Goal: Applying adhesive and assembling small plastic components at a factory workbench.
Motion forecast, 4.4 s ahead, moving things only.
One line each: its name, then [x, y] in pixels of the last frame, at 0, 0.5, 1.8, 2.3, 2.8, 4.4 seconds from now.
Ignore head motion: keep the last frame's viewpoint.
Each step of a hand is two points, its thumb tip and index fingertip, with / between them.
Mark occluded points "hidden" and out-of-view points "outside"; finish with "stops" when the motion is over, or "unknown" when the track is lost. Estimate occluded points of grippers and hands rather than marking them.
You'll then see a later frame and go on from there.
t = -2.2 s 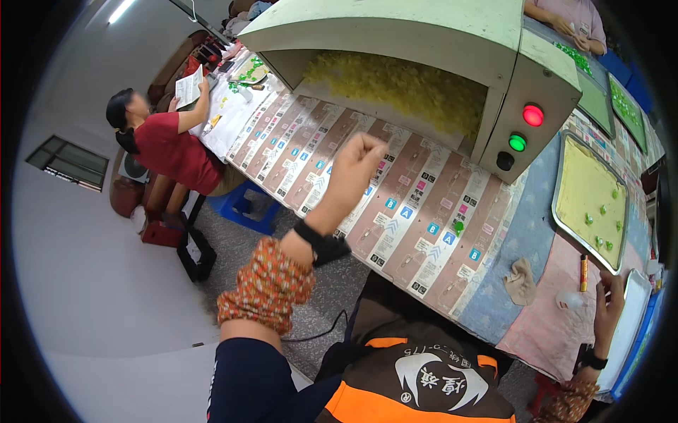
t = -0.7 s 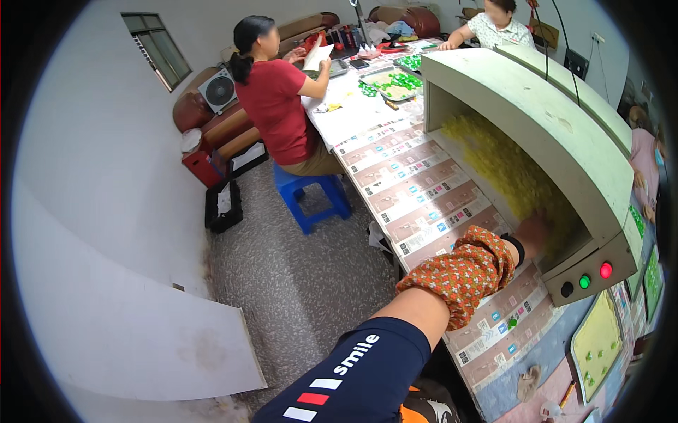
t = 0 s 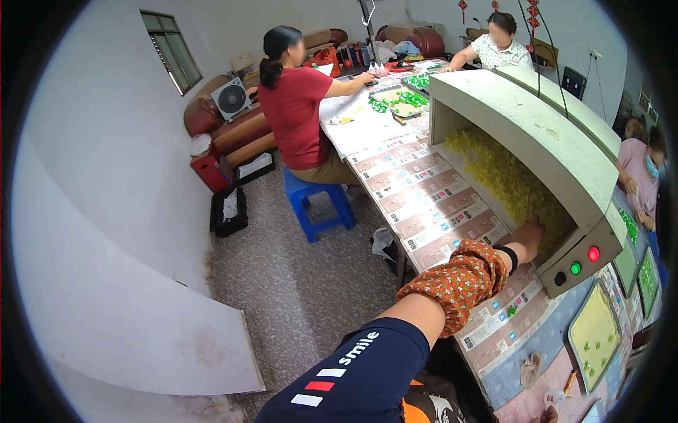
left hand: [531, 244]/[538, 235] [524, 258]/[530, 253] [407, 116]/[405, 118] [415, 94]/[414, 96] [425, 92]/[419, 101] [343, 175]/[345, 182]
right hand: [539, 416]/[551, 408] [539, 413]/[550, 405] [452, 286]/[457, 285] [446, 315]/[452, 316] [445, 336]/[451, 340] [401, 186]/[413, 195]

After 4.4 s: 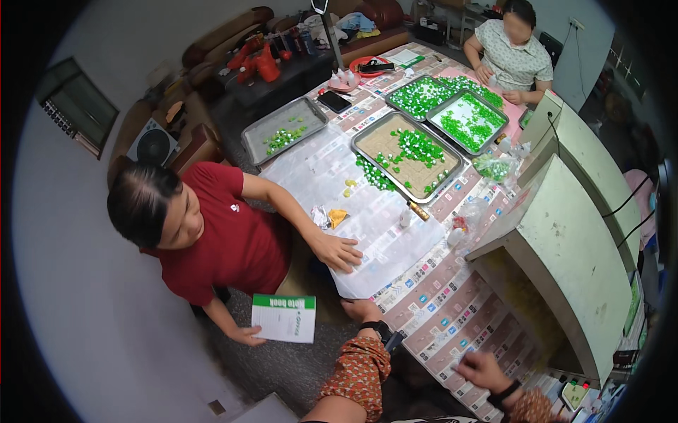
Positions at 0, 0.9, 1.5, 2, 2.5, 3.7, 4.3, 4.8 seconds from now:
left hand: [346, 295]/[348, 294] [353, 295]/[346, 302] [352, 299]/[346, 304] [352, 298]/[345, 304] [351, 295]/[343, 302] [346, 296]/[341, 304] [358, 300]/[338, 304] [360, 298]/[336, 304]
right hand: [452, 369]/[462, 369] [432, 159]/[456, 141] [422, 181]/[421, 177] [405, 204]/[407, 201] [426, 220]/[428, 209] [419, 206]/[419, 182] [425, 172]/[423, 149] [427, 166]/[425, 158]

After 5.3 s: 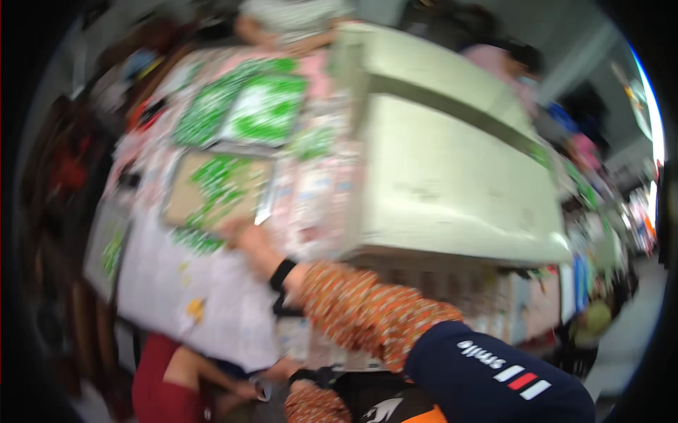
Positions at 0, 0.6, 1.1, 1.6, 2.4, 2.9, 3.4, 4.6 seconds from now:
handful of green plastic pieces: [324, 241] [437, 335] [501, 327] [511, 308] stops
left hand: [271, 347]/[269, 350] [314, 241]/[315, 243] [285, 360]/[289, 361] [383, 388]/[380, 389] [465, 370]/[459, 369] [464, 370]/[459, 369] [474, 315]/[471, 312] [457, 343]/[453, 338]
right hand: [223, 238]/[220, 234] [424, 343]/[419, 341] [491, 330]/[490, 328] [511, 309]/[508, 302] [520, 328]/[521, 324] [520, 333]/[521, 330] [513, 335]/[515, 329] [517, 331]/[519, 325]

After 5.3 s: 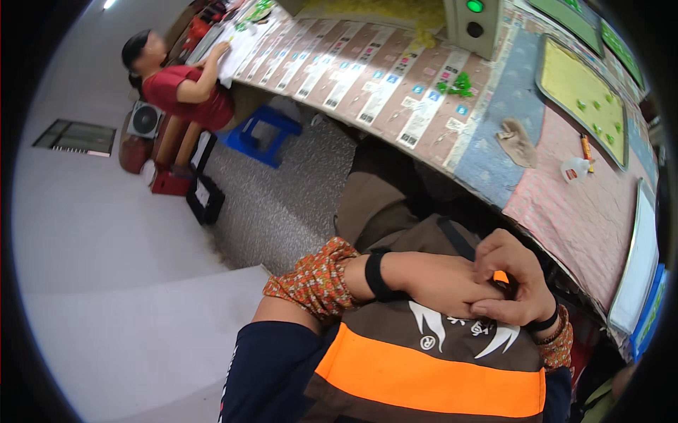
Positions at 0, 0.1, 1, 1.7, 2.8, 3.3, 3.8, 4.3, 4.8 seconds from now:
small white glue bottle: [574, 169] [574, 169] [574, 169] [574, 169] [575, 170] [584, 183] [572, 179] [571, 172] [562, 180]
left hand: [480, 314]/[489, 306] [478, 321]/[482, 314] [481, 320]/[490, 308] [397, 55]/[395, 61] [419, 23]/[413, 15] [419, 22]/[417, 17] [401, 23]/[405, 12] [395, 30]/[395, 29] [415, 50]/[408, 44]
right hand: [478, 310]/[484, 276] [479, 313]/[491, 285] [480, 294]/[499, 281] [589, 209]/[609, 187] [569, 188]/[577, 171] [574, 189]/[577, 186] [565, 184]/[566, 178] [569, 190]/[571, 178] [556, 192]/[557, 188]

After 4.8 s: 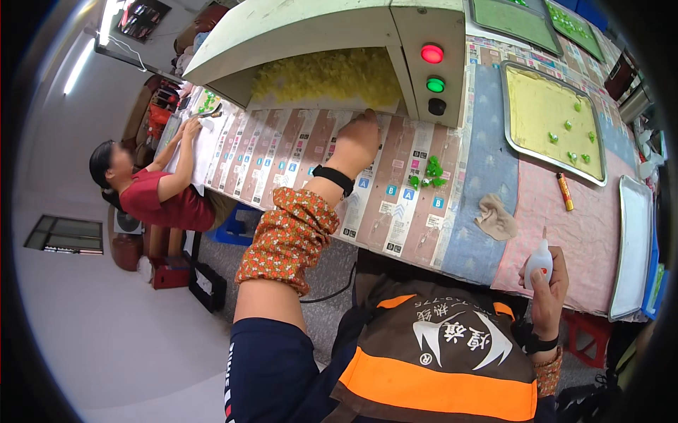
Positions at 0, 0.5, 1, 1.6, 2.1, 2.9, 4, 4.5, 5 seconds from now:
small white glue bottle: [539, 265] [539, 264] [512, 258] [521, 249] [516, 249] [518, 292] stops
small yellow plastic shell: hidden hidden hidden [490, 260] [480, 249] [475, 254] [476, 261] [474, 256] hidden
left hand: [377, 130]/[369, 124] [414, 189]/[412, 182] [473, 280]/[482, 276] [483, 265]/[493, 248] [475, 256]/[485, 243] [466, 257]/[481, 242] [469, 262]/[484, 252] [469, 259]/[481, 249] unknown
right hand: [536, 268]/[537, 256] [521, 270]/[528, 254] [489, 268]/[498, 255] [498, 255]/[509, 244] [497, 254]/[504, 242] [500, 303]/[515, 283] [495, 299]/[511, 283] [503, 297]/[518, 281] [499, 297]/[513, 284]

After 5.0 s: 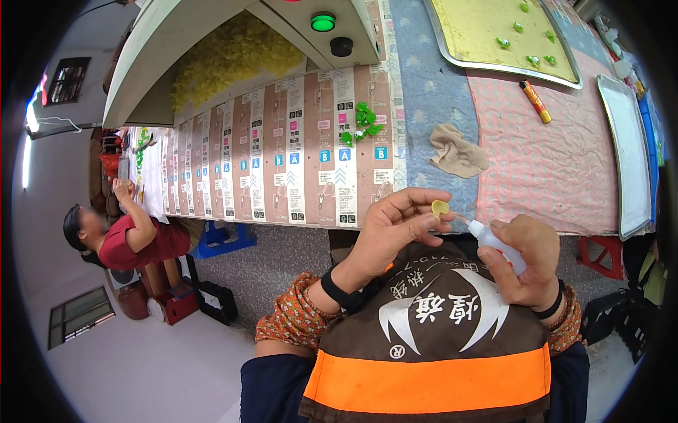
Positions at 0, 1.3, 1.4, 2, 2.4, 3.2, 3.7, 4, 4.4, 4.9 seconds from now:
small white glue bottle: [498, 246] [495, 247] [493, 247] [484, 251] [480, 248] [479, 242] [473, 239] [472, 239] [521, 207] [476, 235]
small yellow plastic shell: hidden [430, 207] [429, 207] [420, 205] [419, 204] [424, 200] [422, 193] stops
right hand: [482, 253]/[496, 235] [478, 256]/[496, 225] [477, 257]/[494, 227] [467, 258]/[482, 231] [462, 257]/[478, 229] [462, 250]/[478, 225] [459, 246]/[474, 219] [458, 245]/[473, 220] [510, 207]/[531, 180] [462, 242]/[473, 218]

